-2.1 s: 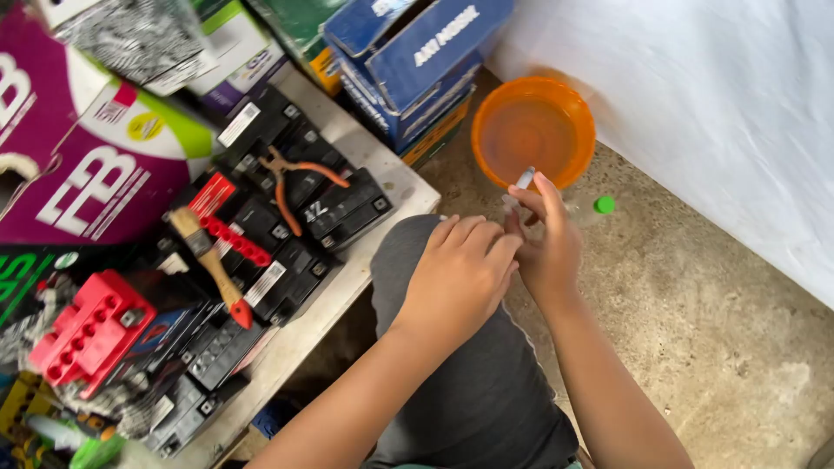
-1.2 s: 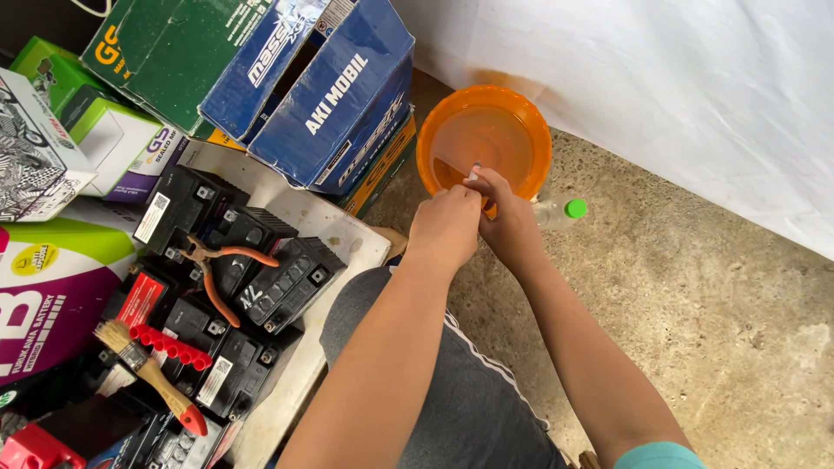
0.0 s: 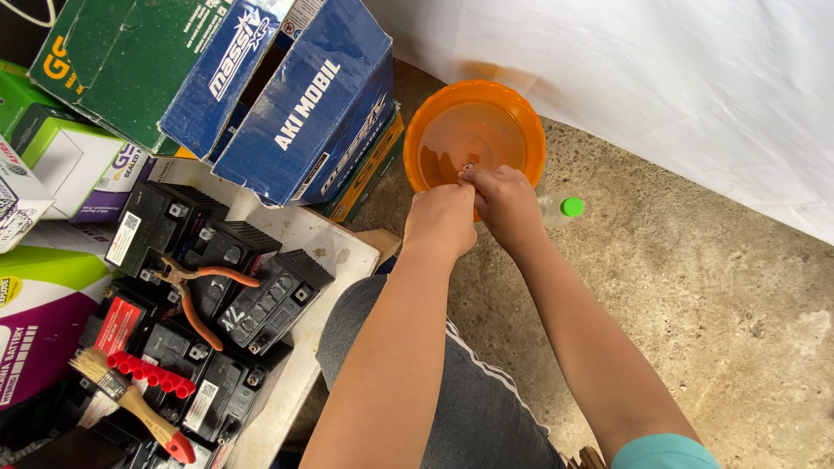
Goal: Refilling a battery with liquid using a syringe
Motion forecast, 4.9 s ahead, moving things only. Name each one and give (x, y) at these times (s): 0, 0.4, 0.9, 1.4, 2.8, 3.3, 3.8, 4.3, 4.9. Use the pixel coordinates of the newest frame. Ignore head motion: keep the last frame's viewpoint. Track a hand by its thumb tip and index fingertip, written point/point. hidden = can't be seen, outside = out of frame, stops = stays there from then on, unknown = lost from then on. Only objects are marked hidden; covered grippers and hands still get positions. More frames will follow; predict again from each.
clear plastic syringe: (465, 175) (467, 174) (469, 175) (467, 182) outside outside outside outside outside
left hand: (460, 222)/(465, 207) (459, 225)/(463, 209) (459, 229)/(464, 216) (470, 251)/(465, 212) outside outside outside outside outside
right hand: (473, 190)/(466, 182) (476, 187)/(467, 178) (475, 185)/(470, 177) (473, 185)/(464, 178) outside outside outside outside outside

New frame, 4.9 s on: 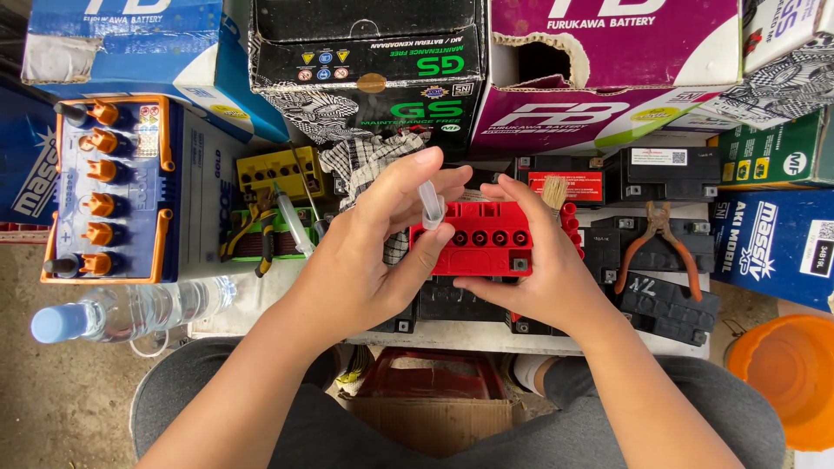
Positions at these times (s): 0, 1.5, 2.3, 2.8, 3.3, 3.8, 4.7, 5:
clear plastic syringe: (431, 208) (438, 227) (440, 232) (441, 223) (440, 233) stops
left hand: (442, 234)/(434, 157) (435, 242)/(446, 193) (440, 244)/(453, 204) (444, 239)/(445, 180) (446, 243)/(461, 196) (454, 246)/(454, 192) (448, 238)/(465, 204) (451, 238)/(471, 206)

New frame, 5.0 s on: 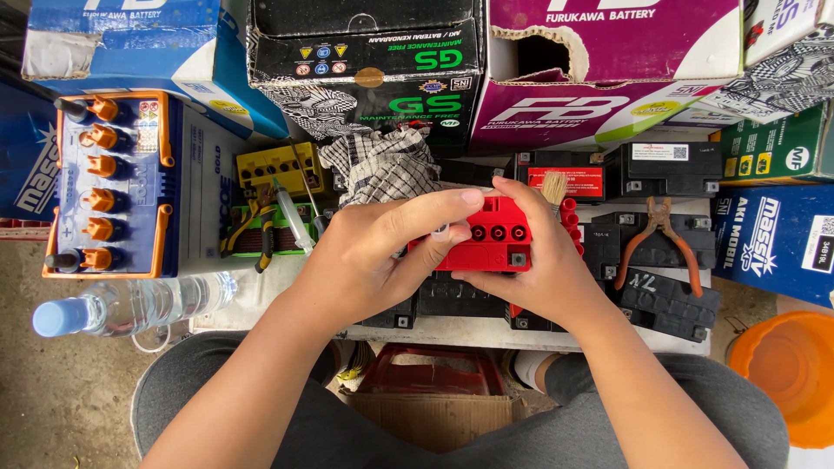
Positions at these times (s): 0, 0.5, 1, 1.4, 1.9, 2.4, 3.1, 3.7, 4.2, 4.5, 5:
left hand: (450, 233)/(469, 200) (447, 231)/(462, 200) (442, 249)/(434, 132) (448, 209)/(445, 126) (457, 193)/(465, 132) (457, 194)/(452, 128) (429, 208)/(424, 137) (432, 201)/(417, 128) (429, 198)/(420, 132) (440, 210)/(416, 134) (429, 205)/(412, 133)

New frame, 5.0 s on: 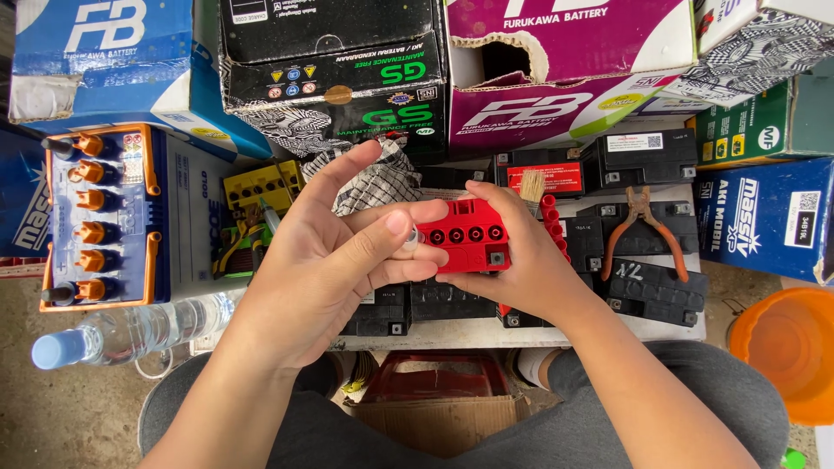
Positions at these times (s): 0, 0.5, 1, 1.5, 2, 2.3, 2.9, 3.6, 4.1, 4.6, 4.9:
left hand: (395, 220)/(379, 150) (393, 215)/(386, 150) (394, 213)/(389, 157) (398, 213)/(395, 146) (408, 210)/(412, 158) (407, 209)/(413, 154) (403, 210)/(415, 156) (414, 216)/(430, 176) (411, 222)/(429, 225) (406, 216)/(463, 221) (405, 222)/(461, 216)

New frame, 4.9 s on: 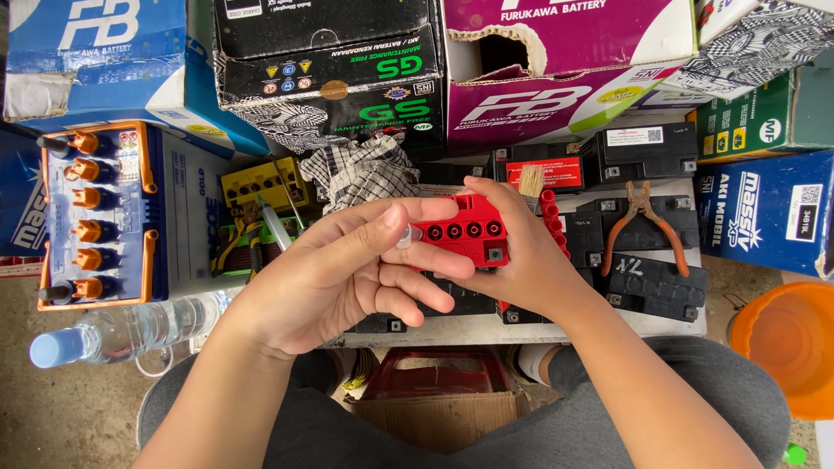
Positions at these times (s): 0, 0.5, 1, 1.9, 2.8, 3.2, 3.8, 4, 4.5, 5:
left hand: (400, 216)/(458, 211) (403, 213)/(456, 211) (409, 213)/(450, 219) (403, 216)/(417, 182) (385, 218)/(400, 174) (386, 220)/(396, 174) (391, 216)/(397, 172) (399, 222)/(406, 178) (400, 221)/(421, 186) (399, 218)/(421, 184)

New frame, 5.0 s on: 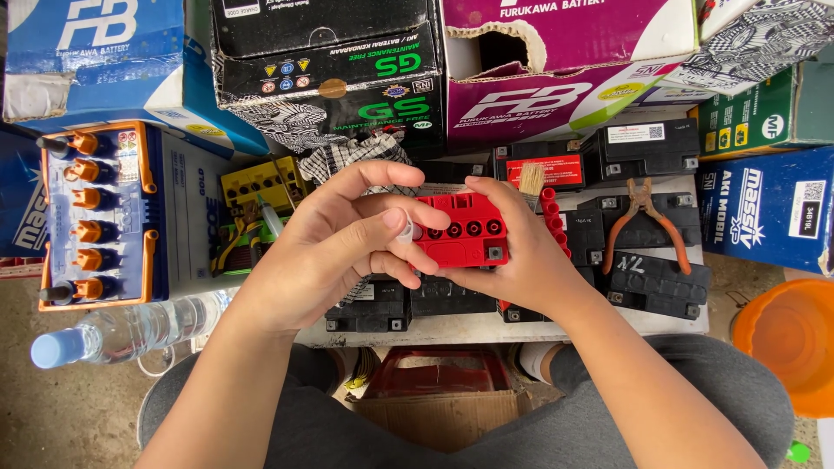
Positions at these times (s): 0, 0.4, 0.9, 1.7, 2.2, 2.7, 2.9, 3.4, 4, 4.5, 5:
clear plastic syringe: (407, 232) (406, 238) (408, 237) (410, 233) (400, 227) (359, 187) (351, 183) (356, 186) (369, 191) (381, 198) (381, 197)
red-topped motorcycle battery: (447, 231) (447, 231) (447, 231) (447, 231) (447, 232) (446, 233) (448, 236) (450, 250) (449, 234) stops
left hand: (399, 216)/(421, 181) (403, 220)/(411, 182) (401, 221)/(396, 177) (402, 216)/(396, 202) (413, 243)/(432, 207) (380, 202)/(371, 175) (368, 190)/(358, 166) (374, 194)/(363, 170) (389, 198)/(382, 174) (398, 207)/(392, 184) (399, 206)/(395, 182)
right hand: (443, 276)/(466, 185) (444, 275)/(468, 184) (445, 276)/(467, 184) (442, 278)/(465, 185) (443, 278)/(467, 183) (441, 280)/(466, 191) (440, 283)/(473, 200) (447, 283)/(481, 219) (442, 281)/(477, 197) stops

